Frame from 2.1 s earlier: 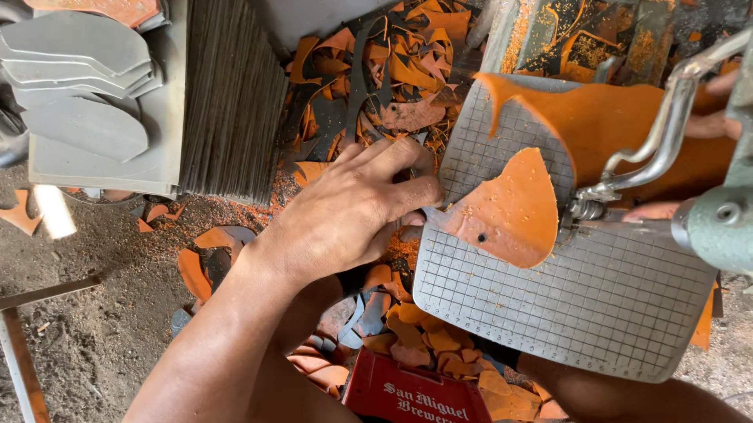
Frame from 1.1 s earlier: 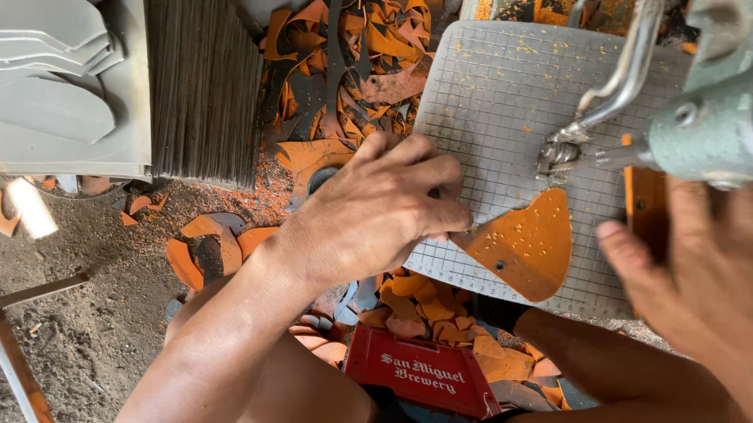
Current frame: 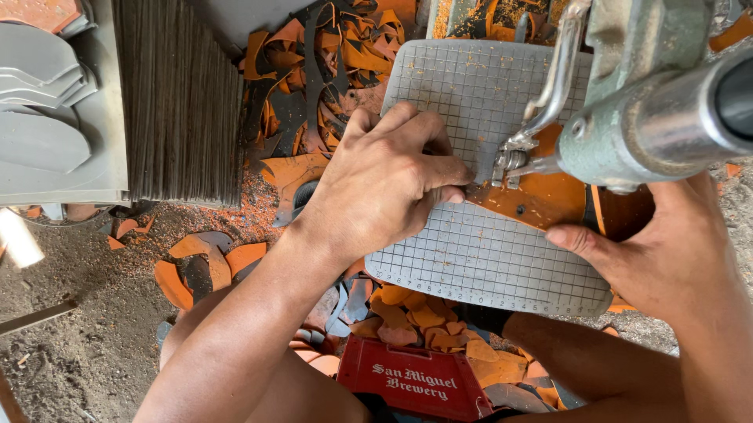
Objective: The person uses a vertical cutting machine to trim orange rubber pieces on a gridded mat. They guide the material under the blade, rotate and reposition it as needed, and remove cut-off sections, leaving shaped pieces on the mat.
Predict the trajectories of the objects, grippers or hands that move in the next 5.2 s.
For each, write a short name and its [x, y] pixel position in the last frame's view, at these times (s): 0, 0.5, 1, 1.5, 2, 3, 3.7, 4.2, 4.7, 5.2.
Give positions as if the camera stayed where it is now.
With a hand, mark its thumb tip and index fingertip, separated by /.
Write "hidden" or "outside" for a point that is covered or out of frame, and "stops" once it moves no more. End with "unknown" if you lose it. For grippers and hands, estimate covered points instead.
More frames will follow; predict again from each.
small rounded orange rubber piece: [539, 190] [536, 173] [530, 151] [525, 134] [532, 108] hidden hidden hidden hidden hidden
large irregular orange rubber sheet: [621, 214] [635, 198] hidden hidden hidden [638, 225] [501, 270] [542, 356] hidden hidden
left hand: [453, 198]/[463, 187] [454, 198]/[465, 184] [459, 187]/[461, 174] [455, 174]/[460, 163] [422, 56]/outside [386, 338]/[355, 317] [452, 363]/[476, 269] [506, 380]/[541, 303] [407, 301]/[404, 275] [391, 278]/[381, 262]
right hand: [544, 236]/[591, 155] [556, 209]/[606, 154] [561, 188]/[589, 159] [560, 185]/[588, 150] [573, 151]/[579, 136] [546, 297]/[650, 173] [603, 268]/[594, 228] [536, 270]/[553, 202] [683, 249]/[693, 239] [708, 268]/[698, 268]

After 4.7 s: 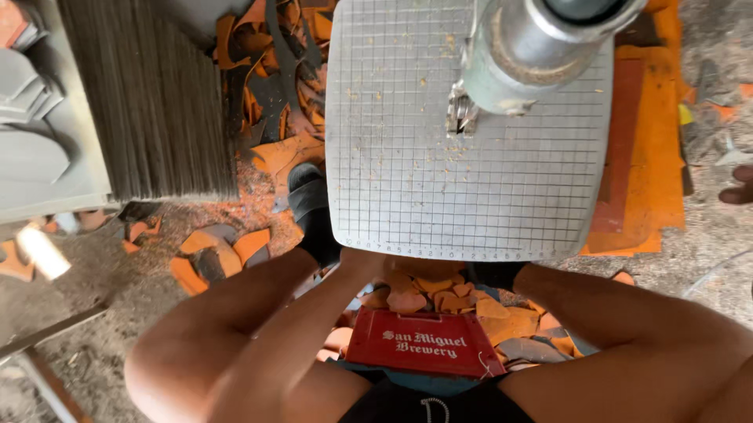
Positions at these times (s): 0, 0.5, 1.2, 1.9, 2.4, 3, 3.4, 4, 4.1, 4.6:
large irregular orange rubber sheet: hidden hidden [504, 340] [579, 216] [564, 188] [548, 182] [540, 148] [520, 130] stops
left hand: [401, 264]/[396, 240] [390, 247]/[379, 233] [453, 341]/[450, 320] [267, 172]/[258, 159] [206, 10]/[210, 7] [431, 235]/[454, 183] [455, 226]/[461, 149] [455, 214]/[451, 135] [455, 212]/[452, 133] [464, 252]/[464, 169]
right hand: [679, 167]/[690, 155] [706, 182]/[697, 185] [573, 340]/[556, 266] [600, 213]/[609, 146] [581, 216]/[599, 151] [518, 245]/[557, 151] [514, 195]/[550, 111] [514, 178]/[560, 112] [515, 175]/[562, 110] [495, 169]/[531, 111]

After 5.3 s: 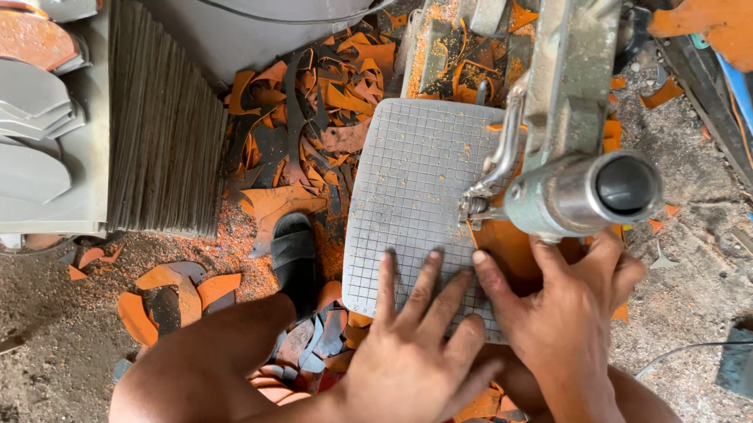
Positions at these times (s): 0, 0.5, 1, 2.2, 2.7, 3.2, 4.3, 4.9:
large irregular orange rubber sheet: [520, 253] [520, 265] [502, 284] [476, 279] [463, 268] [463, 258] [456, 235] [452, 208]
left hand: [492, 366]/[468, 312] [532, 358]/[474, 295] [492, 364]/[451, 290] [423, 375]/[421, 266] [447, 336]/[409, 249] [437, 317]/[415, 231] [423, 284]/[423, 194] [414, 257]/[435, 170]
right hand: [479, 264]/[528, 224] [495, 251]/[533, 207] [506, 244]/[534, 219] [550, 309]/[540, 274] [541, 307]/[529, 279] [533, 298]/[529, 269] [520, 273]/[514, 258] [504, 263]/[508, 245]

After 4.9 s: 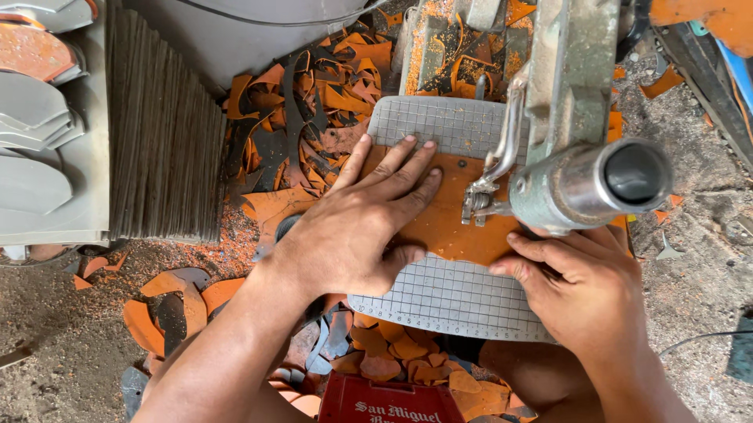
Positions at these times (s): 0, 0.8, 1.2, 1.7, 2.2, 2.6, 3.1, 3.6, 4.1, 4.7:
large irregular orange rubber sheet: [453, 209] [455, 182] [459, 165] [465, 143] [480, 127] [488, 125] [497, 122] [487, 120] [519, 155] [515, 154]
left hand: [416, 260]/[435, 172] [415, 228]/[440, 152] [420, 211]/[441, 141] [425, 187]/[445, 122] [438, 161]/[452, 100] [449, 150]/[458, 91] [461, 138]/[465, 87] [511, 315]/[477, 277] [445, 277]/[430, 258] [443, 258]/[427, 245]
right hand: [506, 263]/[510, 245] [495, 247]/[512, 221] [492, 240]/[512, 221] [499, 253]/[514, 226] [492, 237]/[510, 215] [527, 256]/[508, 217] [514, 261]/[507, 221] [544, 232]/[538, 209] [514, 261]/[534, 230] [508, 245]/[534, 224]

